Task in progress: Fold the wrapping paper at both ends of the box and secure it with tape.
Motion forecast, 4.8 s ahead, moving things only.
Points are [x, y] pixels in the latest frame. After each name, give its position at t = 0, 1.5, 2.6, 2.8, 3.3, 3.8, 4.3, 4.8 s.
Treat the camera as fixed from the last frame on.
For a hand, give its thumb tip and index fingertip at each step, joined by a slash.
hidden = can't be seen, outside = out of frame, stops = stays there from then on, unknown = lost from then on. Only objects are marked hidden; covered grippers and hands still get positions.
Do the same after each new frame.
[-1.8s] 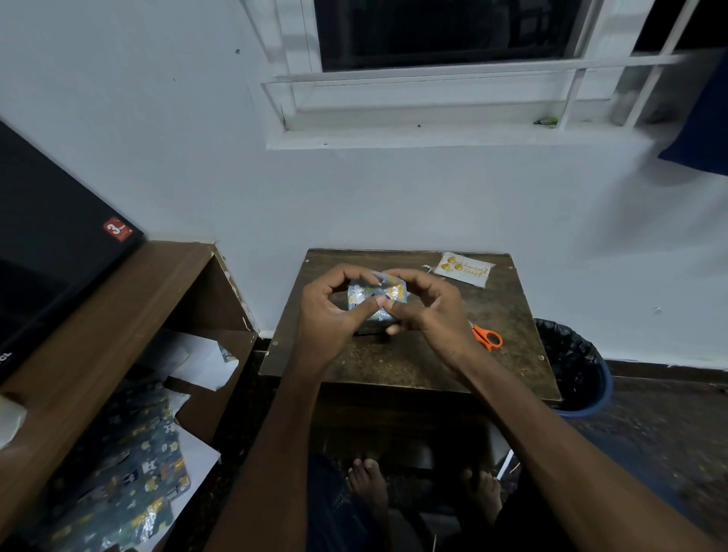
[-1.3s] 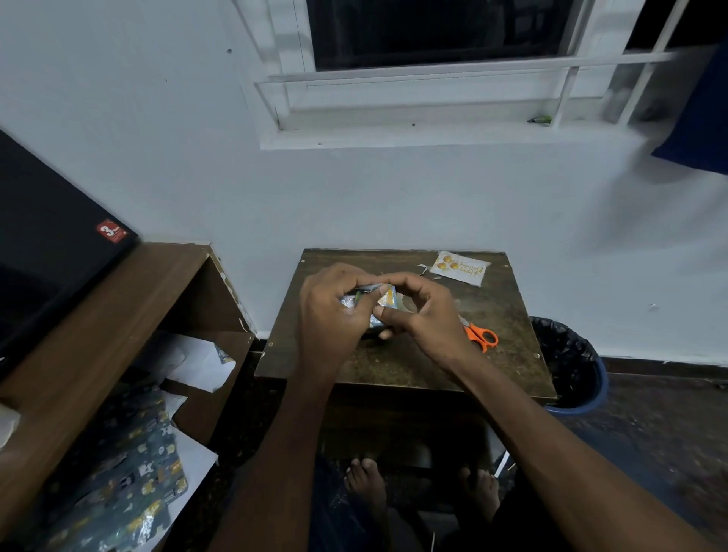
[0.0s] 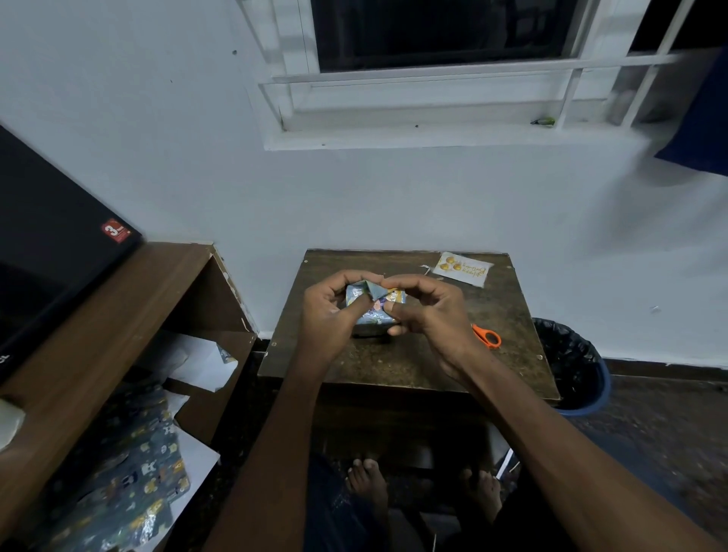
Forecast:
left hand: [368, 299]/[376, 283] [387, 291]/[385, 284] [382, 295]/[377, 284] [382, 301]/[377, 288] [376, 304]/[370, 302] [377, 302]/[372, 300] [373, 308]/[378, 300] [387, 326]/[385, 294]
right hand: [384, 308]/[384, 288] [392, 295]/[392, 298] [384, 302]/[387, 297] [385, 304]/[388, 299] [383, 305]/[386, 303] [386, 302]/[390, 301] [390, 310]/[386, 296] [396, 303]/[392, 294]

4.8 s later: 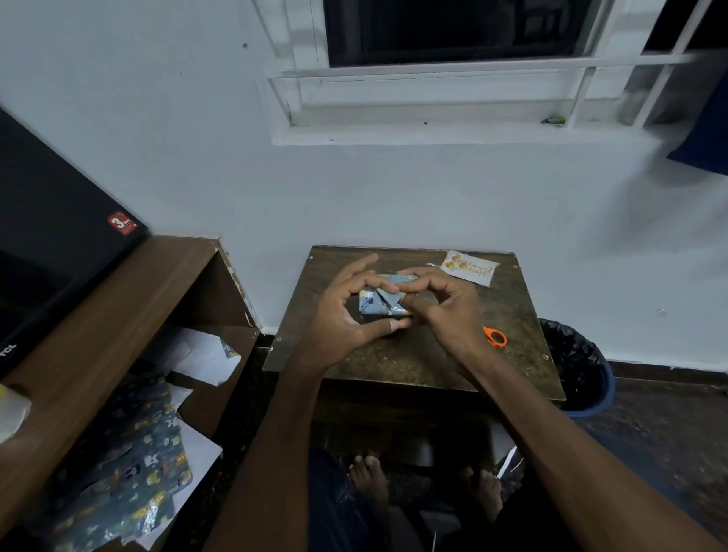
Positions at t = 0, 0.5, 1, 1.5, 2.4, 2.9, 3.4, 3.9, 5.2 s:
box wrapped in blue patterned paper: [383, 302] [382, 295] [376, 292] [380, 285] [382, 297] [381, 298] [382, 301] stops
left hand: [393, 323]/[392, 291] [380, 285]/[378, 266] [332, 293]/[332, 285] [377, 330]/[380, 322] [376, 305]/[363, 278] [374, 306]/[379, 252] [365, 295]/[355, 276] [415, 285]/[387, 269] [406, 285]/[394, 260]
right hand: [403, 300]/[399, 291] [416, 278]/[411, 258] [384, 303]/[414, 278] [360, 308]/[392, 262] [372, 317]/[386, 273] [383, 311]/[407, 285] [381, 308]/[401, 283] [381, 310]/[402, 285] [384, 307]/[377, 278]

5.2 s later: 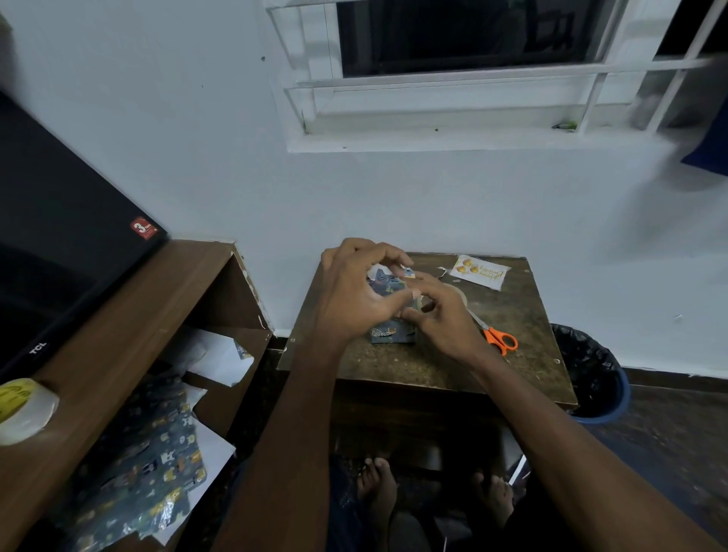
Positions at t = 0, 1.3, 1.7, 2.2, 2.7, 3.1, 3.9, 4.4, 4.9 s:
left hand: [418, 288]/[406, 264] [352, 242]/[358, 235] [365, 283]/[372, 274] [383, 286]/[381, 279] [385, 290]/[381, 279] [378, 310]/[362, 281] [380, 305]/[353, 280] [389, 305]/[361, 276] [386, 301]/[368, 274]
right hand: [395, 310]/[389, 281] [410, 287]/[398, 278] [403, 287]/[394, 274] [401, 285]/[399, 285] [389, 290]/[394, 290] [391, 301]/[395, 291] [390, 297]/[393, 277] stops

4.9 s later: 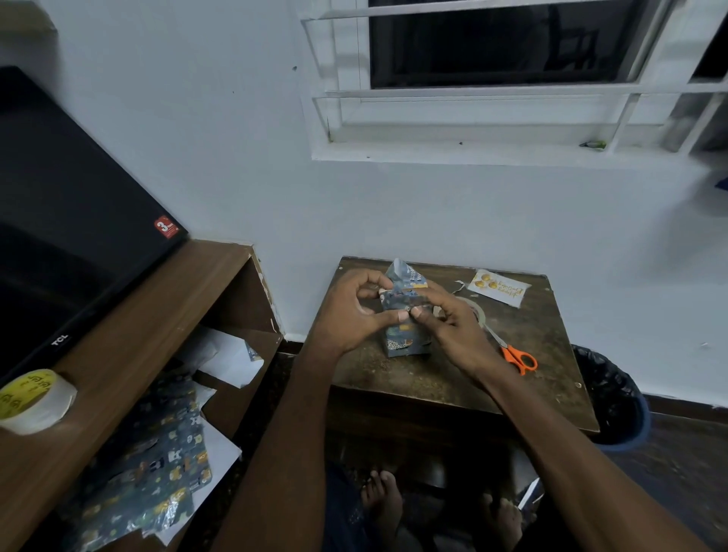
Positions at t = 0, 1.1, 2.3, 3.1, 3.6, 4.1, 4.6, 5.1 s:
left hand: [405, 313]/[388, 285] [383, 286]/[390, 279] [403, 288]/[401, 267] [403, 298]/[407, 284] [400, 297]/[405, 283] [404, 298]/[405, 290] [404, 299]/[407, 293] [403, 305]/[402, 273]
right hand: [412, 307]/[397, 294] [415, 303]/[421, 296] [413, 290]/[419, 287] [415, 300]/[409, 283] [418, 298]/[414, 289] [414, 301]/[414, 291] [416, 302]/[415, 297] [414, 303]/[410, 299]

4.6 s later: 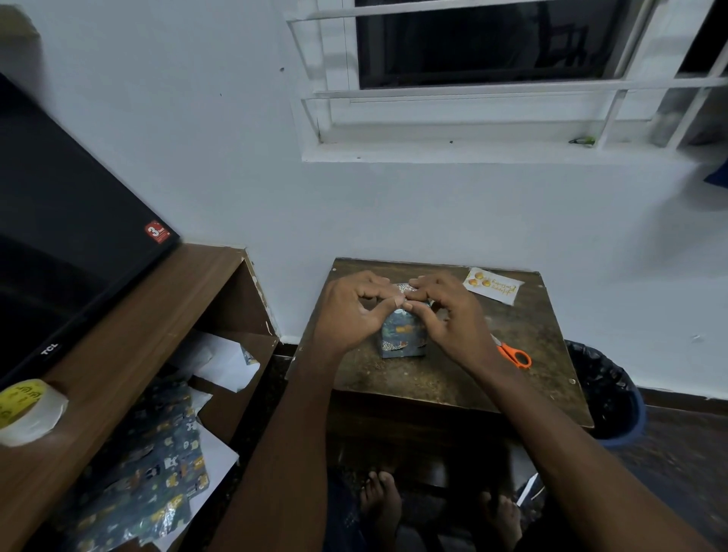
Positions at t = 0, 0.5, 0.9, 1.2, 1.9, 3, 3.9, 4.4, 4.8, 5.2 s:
roll of clear narrow tape: hidden hidden hidden hidden [451, 318] [474, 289] [466, 309] [474, 315] [481, 313] [498, 322]
left hand: [397, 300]/[399, 294] [396, 305]/[394, 274] [374, 265]/[380, 238] [433, 254]/[448, 248] [435, 251]/[450, 244] [456, 280]/[468, 271] [476, 284]/[473, 282] [465, 280]/[468, 281] [468, 282]/[463, 279] [472, 286]/[462, 282]
right hand: [409, 302]/[408, 298] [407, 304]/[402, 300] [406, 304]/[405, 306] [420, 307]/[413, 307] [440, 289]/[431, 287] [489, 282]/[484, 283] [477, 283]/[477, 286] [486, 284]/[482, 304] [492, 280]/[464, 289] [482, 309]/[469, 308]

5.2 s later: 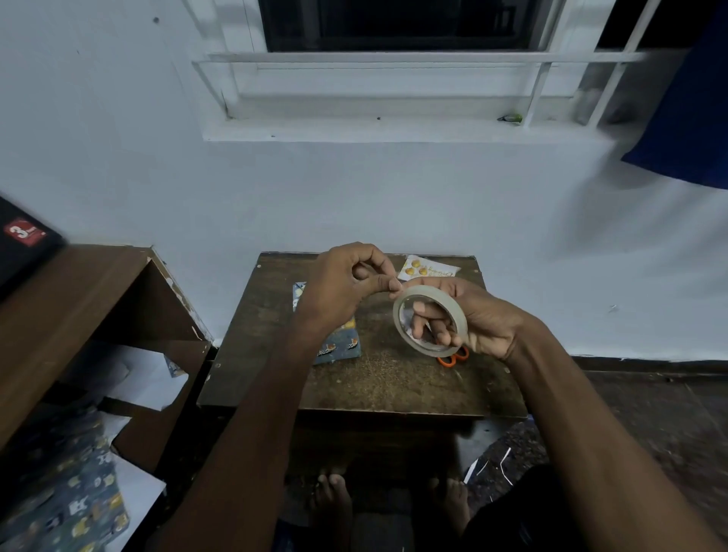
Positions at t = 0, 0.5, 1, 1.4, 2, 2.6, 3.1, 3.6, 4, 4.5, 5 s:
roll of clear narrow tape: [430, 321] [415, 314] [393, 305] [388, 311] [391, 317] stops
orange-handled scissors: [448, 353] [448, 353] [448, 353] [448, 353] [448, 353] [448, 353] [441, 346] [441, 314] [439, 315] [435, 315] [428, 303]
left hand: [401, 283]/[391, 278] [385, 274]/[390, 271] [392, 266]/[394, 258] [389, 267]/[390, 261] [397, 277]/[397, 266] [396, 286]/[398, 269] [366, 293]/[404, 271] stops
right hand: [413, 308]/[398, 307] [404, 294]/[395, 280] [400, 281]/[393, 266] [398, 286]/[386, 273] [401, 300]/[391, 290] [401, 304]/[398, 276] [458, 336]/[455, 329] [449, 319]/[447, 313] [449, 333]/[440, 313] [429, 339]/[436, 311] [434, 317]/[426, 291]

